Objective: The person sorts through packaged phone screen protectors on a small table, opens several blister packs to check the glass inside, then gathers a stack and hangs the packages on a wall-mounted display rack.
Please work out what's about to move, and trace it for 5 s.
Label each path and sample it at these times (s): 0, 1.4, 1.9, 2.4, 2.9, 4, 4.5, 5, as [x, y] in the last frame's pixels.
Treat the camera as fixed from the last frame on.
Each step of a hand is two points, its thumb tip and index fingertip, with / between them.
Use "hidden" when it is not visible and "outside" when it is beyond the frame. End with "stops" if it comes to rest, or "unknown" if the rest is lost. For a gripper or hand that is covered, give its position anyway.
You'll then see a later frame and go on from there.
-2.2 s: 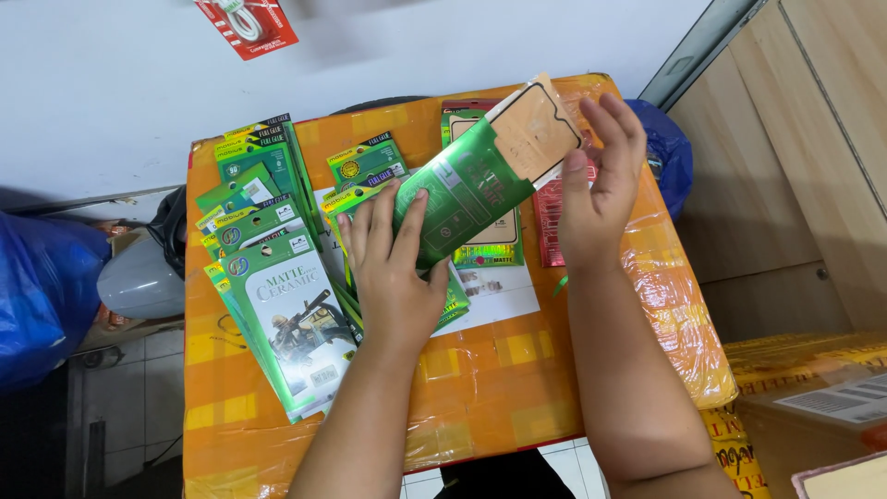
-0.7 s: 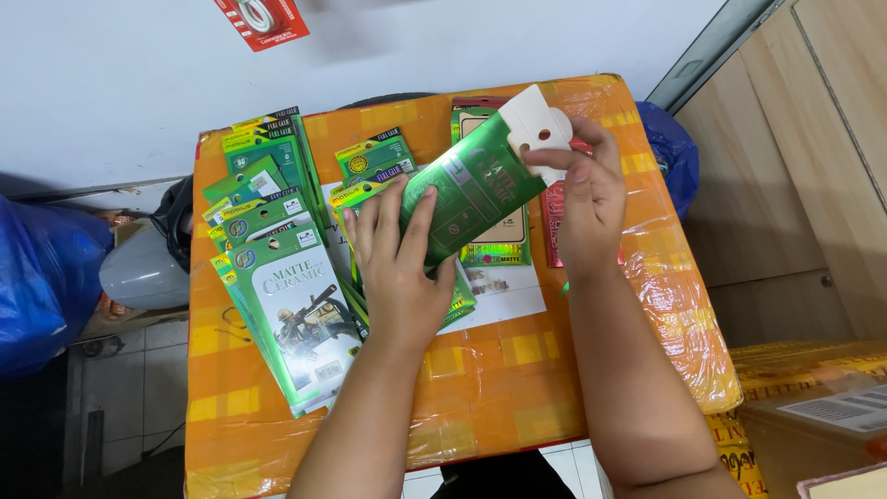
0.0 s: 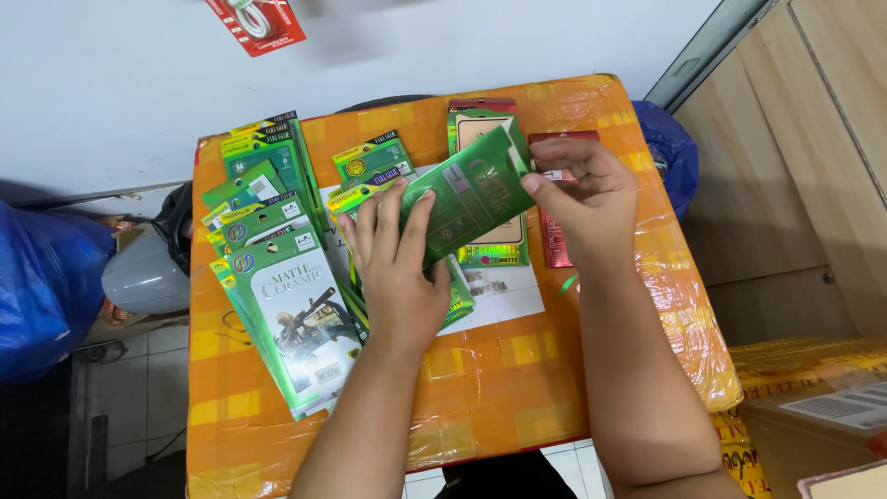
green and white Matte Ceramic package: [460, 197] [532, 183] [578, 186] [542, 214] stops
green package with yellow header: [492, 252] [492, 252] [492, 252] [492, 252] [468, 169] [431, 190] [451, 197] [456, 200]
tan 9D screen protector sheet: [499, 230] [499, 230] [499, 230] [491, 174] [510, 123] [704, 104] [642, 89] [584, 100]
left hand: [434, 260]/[429, 197] [472, 269]/[475, 219] [526, 305]/[534, 256] [514, 273]/[471, 213] [465, 254]/[410, 179] [473, 245]/[369, 171] [453, 247]/[398, 179] [451, 249]/[399, 179]
right hand: [531, 182]/[544, 157] [483, 243]/[513, 123] [576, 193]/[620, 133] [510, 220]/[539, 169] [525, 190]/[510, 169] [609, 151]/[605, 135] [570, 151]/[578, 134] [531, 180]/[531, 166]

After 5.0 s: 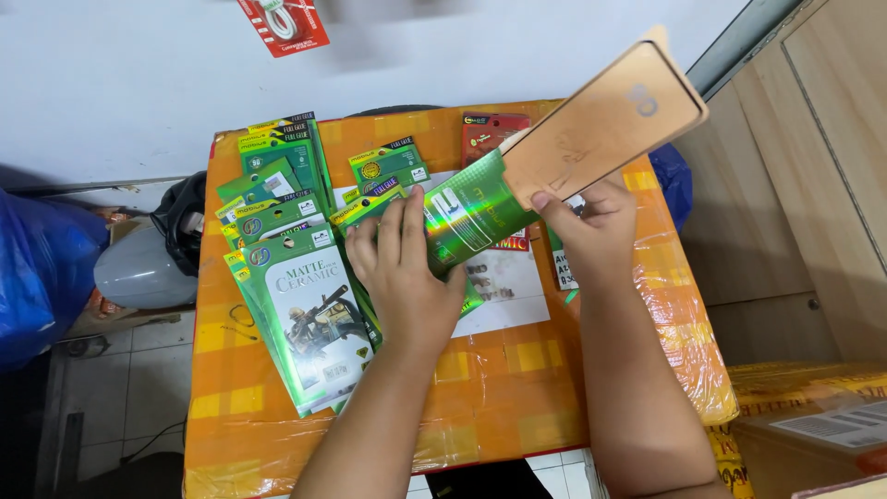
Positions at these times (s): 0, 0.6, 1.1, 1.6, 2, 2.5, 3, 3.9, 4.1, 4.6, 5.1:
green package with yellow header: [468, 215] [474, 213] [476, 217] [475, 212] [478, 217] [477, 219] [471, 236] [471, 258] [464, 249] [475, 244] [592, 199]
tan 9D screen protector sheet: [603, 128] [554, 177] hidden hidden hidden hidden hidden hidden hidden hidden hidden
left hand: [458, 262]/[414, 191] [461, 269]/[424, 193] [465, 269]/[425, 195] [458, 263]/[421, 193] [459, 268]/[432, 193] [462, 273]/[436, 196] [512, 279]/[436, 196] [501, 282]/[452, 221] [501, 282]/[444, 214] [439, 266]/[471, 220] [428, 238]/[455, 202]
right hand: [539, 199]/[540, 185] [602, 170]/[616, 145] [553, 200]/[527, 190] [566, 189]/[553, 174] [527, 204]/[540, 188] [531, 202]/[548, 189] [508, 227]/[521, 210] [512, 244]/[532, 219] [519, 243]/[525, 222] [474, 255]/[499, 169] [596, 187]/[651, 145]

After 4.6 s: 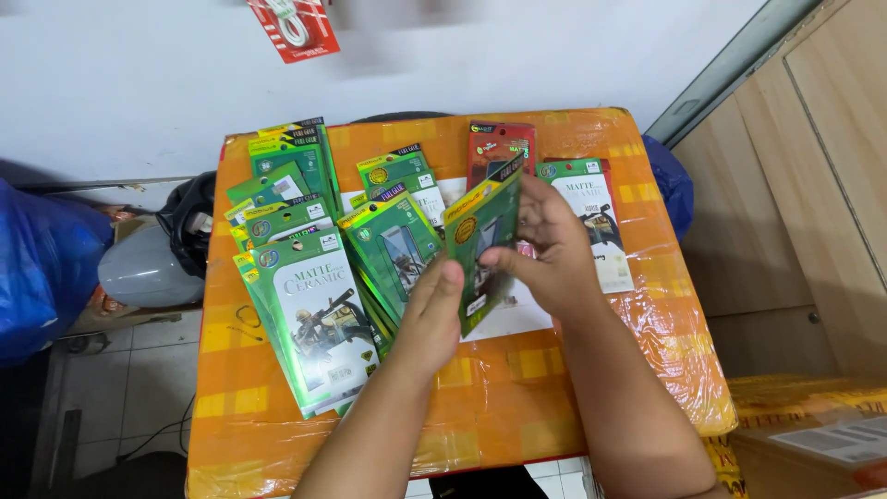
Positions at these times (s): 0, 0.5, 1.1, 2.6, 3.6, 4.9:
green package with yellow header: [482, 249] [599, 207] stops
red Ceramic package: [500, 159] [500, 159] [512, 186] [514, 213] [522, 301] [400, 191]
left hand: [448, 270]/[479, 226] [437, 243]/[463, 207] [431, 238]/[466, 213] [475, 257]/[430, 201] [508, 278]/[426, 217] [481, 259]/[407, 197]
right hand: [481, 261]/[508, 176] [602, 196]/[658, 155] [493, 250]/[537, 170] [569, 188]/[573, 159] [486, 245]/[482, 210] [483, 258]/[517, 186]

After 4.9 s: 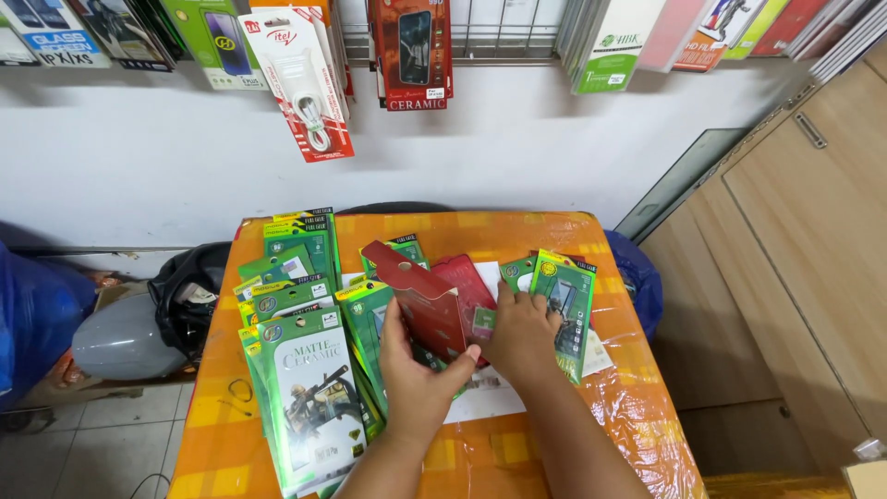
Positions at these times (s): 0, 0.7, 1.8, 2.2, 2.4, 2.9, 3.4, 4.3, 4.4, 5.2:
red Ceramic package: [423, 305] [418, 310] [468, 314] [474, 309] stops
red 99D screen protector sheet: [466, 291] [472, 278] [622, 255] [600, 259] [582, 259] [577, 268] [556, 278] [543, 286] [543, 286] [532, 292]
left hand: [474, 348]/[410, 289] [471, 351]/[390, 290] [456, 357]/[430, 295] [460, 355]/[429, 290] [461, 356]/[429, 289] [461, 358]/[430, 290] [466, 357]/[427, 289] stops
right hand: [473, 345]/[505, 279] [464, 339]/[497, 275] [594, 276]/[618, 256] [574, 281]/[592, 261] [548, 286]/[562, 263] [616, 286]/[676, 256] [592, 292]/[615, 278] [573, 296]/[583, 290] [571, 296]/[582, 289] [549, 297]/[559, 292]

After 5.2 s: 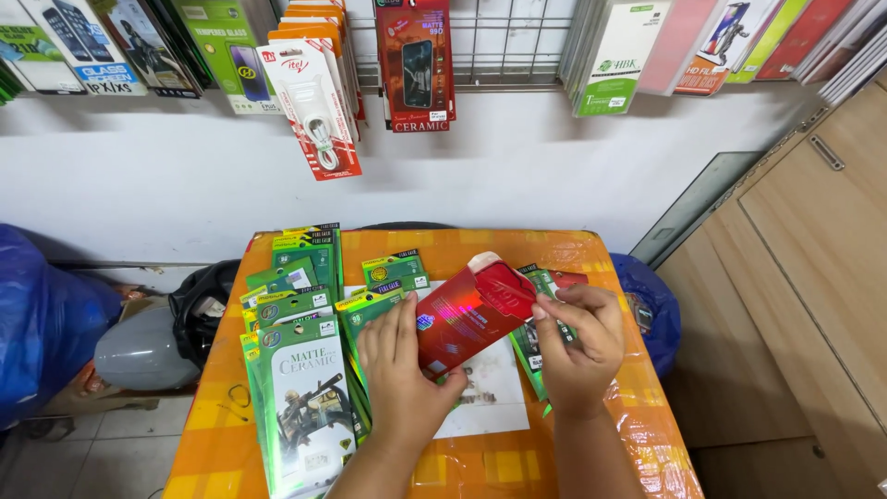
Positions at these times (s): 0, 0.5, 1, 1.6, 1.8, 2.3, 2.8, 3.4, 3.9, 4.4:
red Ceramic package: [464, 319] [455, 313] [452, 314] [456, 314] [456, 311] [467, 317] [467, 316] [453, 311] [438, 311] [423, 328]
left hand: [455, 365]/[411, 295] [450, 363]/[405, 293] [451, 363]/[407, 294] [454, 365]/[412, 296] [452, 362]/[409, 292] [453, 369]/[424, 297] [455, 370]/[427, 300] [462, 368]/[407, 294] [428, 339]/[412, 290] [440, 354]/[405, 301]
right hand: [536, 305]/[544, 299] [527, 302]/[531, 298] [524, 305]/[524, 287] [507, 315]/[504, 293] [517, 334]/[508, 312] [500, 320]/[509, 292] [507, 315]/[514, 292] [503, 319]/[506, 277] [449, 338]/[469, 274] [437, 357]/[438, 306]

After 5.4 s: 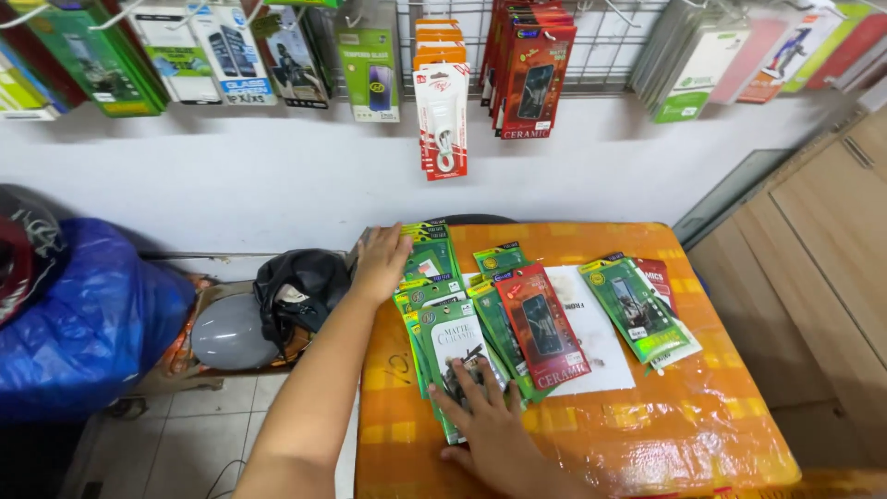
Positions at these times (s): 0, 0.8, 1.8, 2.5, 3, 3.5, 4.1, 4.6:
stack of green screen protector packages: [446, 326] [447, 322] [467, 372] [486, 377] [471, 350] [463, 330] [446, 347] [444, 364]
left hand: [407, 241]/[399, 225] [367, 227]/[402, 224] [475, 420]/[451, 341] [511, 447]/[457, 343] [482, 369]/[464, 332] [467, 390]/[429, 295] [410, 328]/[428, 311] [385, 329]/[395, 308]
right hand: [440, 457]/[429, 385] [445, 446]/[446, 381] [477, 431]/[527, 344] [492, 441]/[536, 329] [481, 377]/[498, 311] [456, 383]/[498, 300] [461, 371]/[474, 336] [471, 375]/[480, 345]

